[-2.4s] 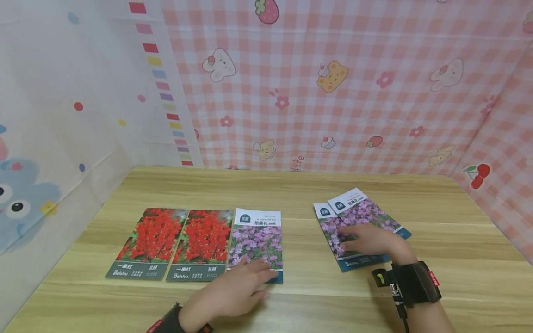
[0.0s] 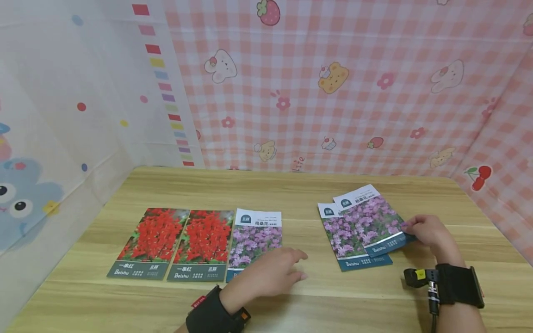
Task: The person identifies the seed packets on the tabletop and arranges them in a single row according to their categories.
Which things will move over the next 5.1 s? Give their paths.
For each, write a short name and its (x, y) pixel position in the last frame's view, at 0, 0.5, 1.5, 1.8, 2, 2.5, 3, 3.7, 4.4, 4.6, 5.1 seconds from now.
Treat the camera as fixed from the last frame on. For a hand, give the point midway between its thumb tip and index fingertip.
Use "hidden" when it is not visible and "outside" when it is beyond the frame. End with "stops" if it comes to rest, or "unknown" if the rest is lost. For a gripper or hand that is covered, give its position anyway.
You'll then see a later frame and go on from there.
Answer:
purple flower seed packet: (373, 219) (364, 209) (308, 208) (305, 210) (305, 210) (305, 211) (310, 218) (313, 235) (313, 242) stops
left hand: (305, 262) (297, 252) (288, 232) (284, 227) (282, 226) (281, 223) (284, 227) (288, 242) (297, 256) (299, 262) (297, 272)
right hand: (397, 227) (385, 212) (336, 219) (333, 227) (332, 229) (329, 229) (330, 229) (334, 245) (334, 249) (336, 249) (327, 254)

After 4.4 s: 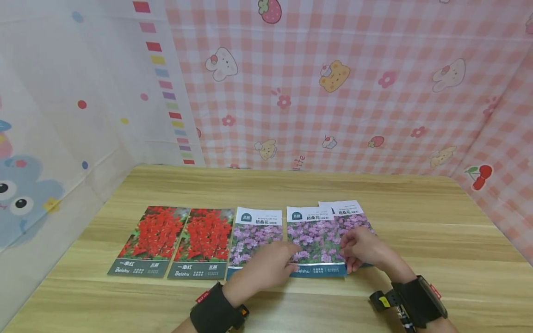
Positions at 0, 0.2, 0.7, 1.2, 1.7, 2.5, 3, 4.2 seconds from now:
left hand: (298, 255) (299, 261) (298, 270) (298, 273) (300, 275) (326, 283) (338, 289) unknown
right hand: (335, 248) (336, 248) (327, 253) (328, 257) (328, 245) (366, 233) (343, 237) unknown

